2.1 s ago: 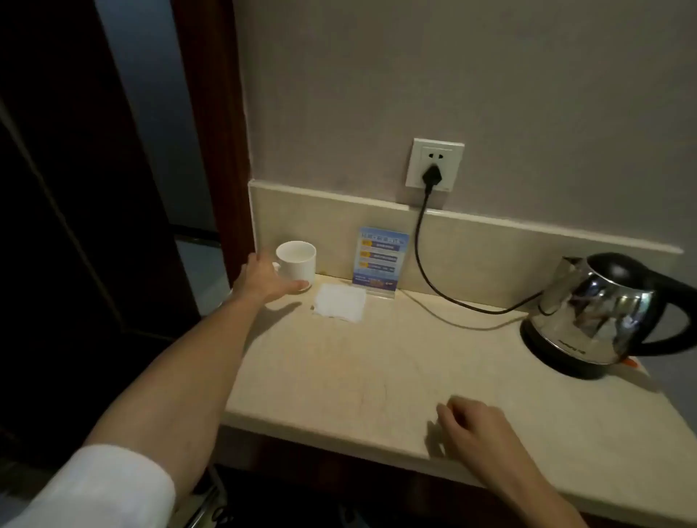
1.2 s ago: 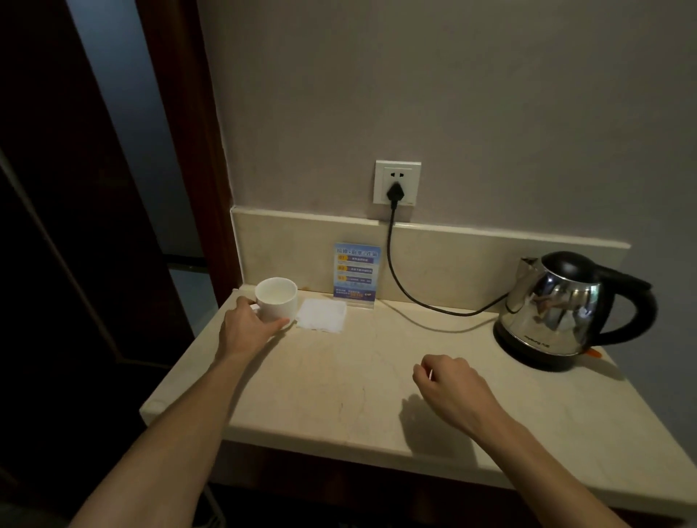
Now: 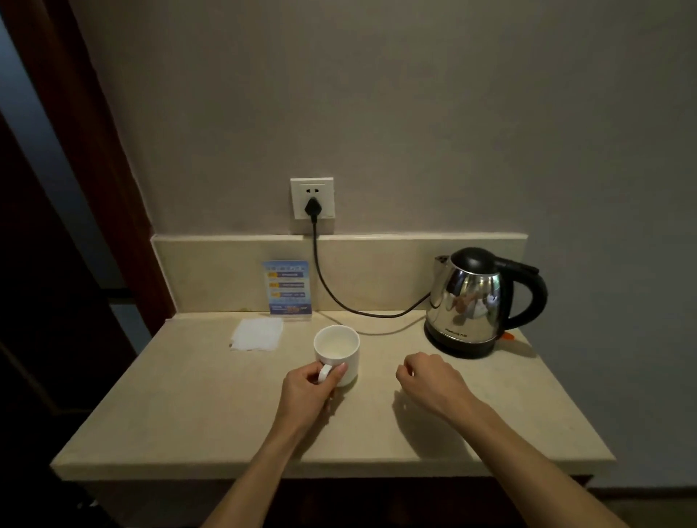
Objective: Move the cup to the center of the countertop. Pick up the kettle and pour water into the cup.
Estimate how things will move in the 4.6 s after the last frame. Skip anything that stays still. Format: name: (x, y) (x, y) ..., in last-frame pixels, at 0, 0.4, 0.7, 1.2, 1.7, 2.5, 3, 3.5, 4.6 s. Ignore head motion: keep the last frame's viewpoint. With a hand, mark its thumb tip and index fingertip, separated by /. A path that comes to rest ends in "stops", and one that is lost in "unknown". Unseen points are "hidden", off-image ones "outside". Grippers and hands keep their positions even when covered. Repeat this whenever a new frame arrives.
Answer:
white ceramic mug: (338, 353) (351, 348) (350, 353) (356, 347) (366, 338) (367, 348) (347, 357) (305, 372) (306, 371)
steel electric kettle with black handle: (469, 302) (469, 302) (469, 302) (469, 302) (468, 300) (465, 304) (422, 315) (385, 368) (397, 361)
left hand: (343, 368)/(339, 387) (357, 365)/(346, 377) (356, 368)/(349, 368) (359, 361)/(355, 355) (368, 352)/(362, 358) (372, 361)/(361, 371) (352, 374)/(353, 374) (307, 390)/(306, 383) (308, 388)/(306, 380)
right hand: (400, 365)/(409, 385) (394, 357)/(403, 365) (426, 324)/(440, 300) (498, 301)/(522, 276) (501, 308)/(505, 309) (482, 315)/(490, 320) (456, 317)/(467, 321) (383, 317)/(412, 336) (356, 292)/(403, 313)

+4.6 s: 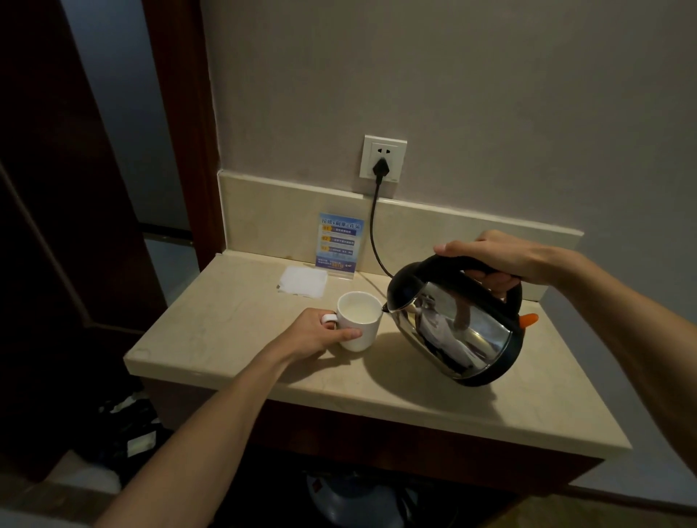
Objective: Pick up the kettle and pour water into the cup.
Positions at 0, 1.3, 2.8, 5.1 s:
steel electric kettle with black handle: (455, 322) (448, 304) (440, 294) (431, 288)
right hand: (439, 249)/(476, 277) (410, 239)/(449, 253) (391, 237)/(427, 244) (378, 236)/(417, 242)

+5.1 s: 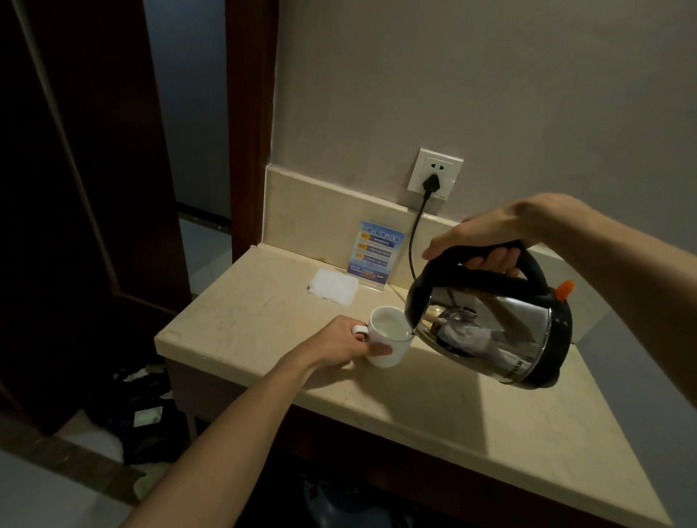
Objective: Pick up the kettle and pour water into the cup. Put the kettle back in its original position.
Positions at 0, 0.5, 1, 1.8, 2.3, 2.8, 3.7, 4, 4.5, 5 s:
white ceramic mug: (389, 334) (389, 334) (389, 335) (390, 335) (391, 336) (391, 336) (395, 334) (399, 331) (406, 328) (411, 328)
steel electric kettle with black handle: (488, 322) (489, 322) (489, 325) (488, 355) (480, 364) (465, 335) (542, 316) (542, 317) (541, 321) (539, 324)
left hand: (388, 349)/(384, 344) (388, 351)/(385, 343) (390, 352)/(384, 345) (391, 353)/(386, 342) (390, 351)/(388, 346) (389, 350)/(385, 350) (390, 351)/(388, 350) (398, 346)/(395, 344) (409, 341)/(392, 345) (413, 345)/(400, 346)
right hand: (428, 256)/(471, 269) (427, 257)/(470, 270) (427, 256)/(470, 270) (486, 270)/(528, 299) (509, 288)/(539, 325) (543, 270)/(560, 316) (636, 295)/(618, 322) (638, 299)/(616, 325) (636, 304)/(615, 335) (633, 316)/(617, 351)

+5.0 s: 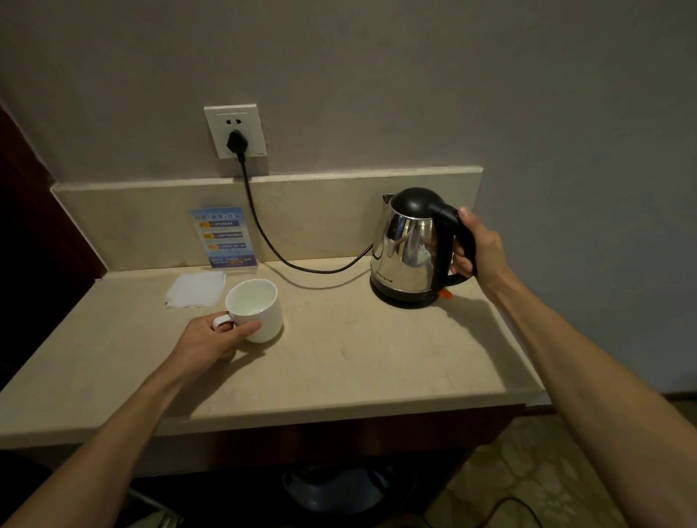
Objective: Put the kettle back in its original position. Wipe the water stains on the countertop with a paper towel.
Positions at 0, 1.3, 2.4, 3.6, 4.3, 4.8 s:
white ceramic mug: (255, 309) (238, 316) (103, 274) (210, 247) (193, 255) (192, 254)
white paper towel: (196, 288) (196, 288) (202, 297) (232, 350) (315, 286) (291, 342)
left hand: (256, 327)/(256, 331) (243, 338)/(243, 331) (115, 284)/(84, 297) (221, 255)/(183, 270) (205, 263)/(146, 278) (194, 258)/(178, 262)
right hand: (461, 211)/(457, 251) (326, 308)/(327, 287) (152, 324)/(172, 301) (205, 386)/(214, 353) (285, 302)/(302, 283) (271, 380)/(279, 341)

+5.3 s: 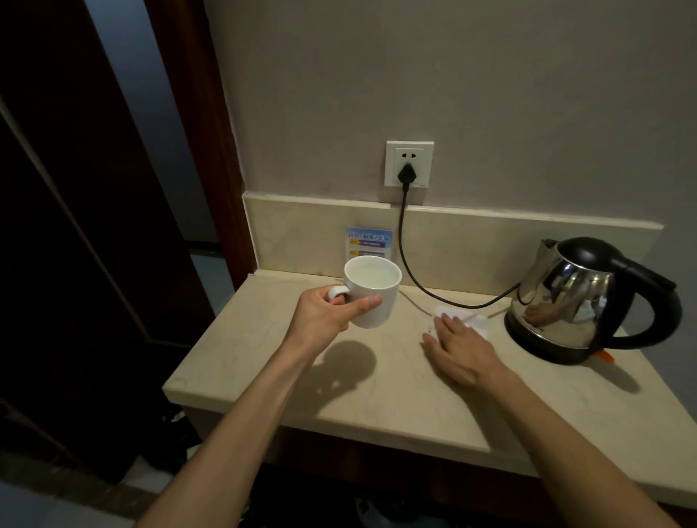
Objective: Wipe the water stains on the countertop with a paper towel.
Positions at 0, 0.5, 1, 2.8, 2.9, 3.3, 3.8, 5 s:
white ceramic mug: (371, 290) (359, 298) (369, 308) (283, 300) (292, 301) (338, 321) (407, 323) (418, 332)
white paper towel: (462, 323) (433, 360) (452, 333) hidden (295, 274) (301, 284) stops
left hand: (377, 301)/(347, 305) (361, 308)/(340, 308) (372, 320)/(349, 328) (284, 311)/(274, 314) (291, 314)/(283, 316) (343, 336)/(334, 333) (411, 339)/(403, 330) (356, 323)/(349, 330)
right hand: (427, 335)/(440, 315) (409, 383)/(410, 353) (423, 345)/(431, 324) unknown

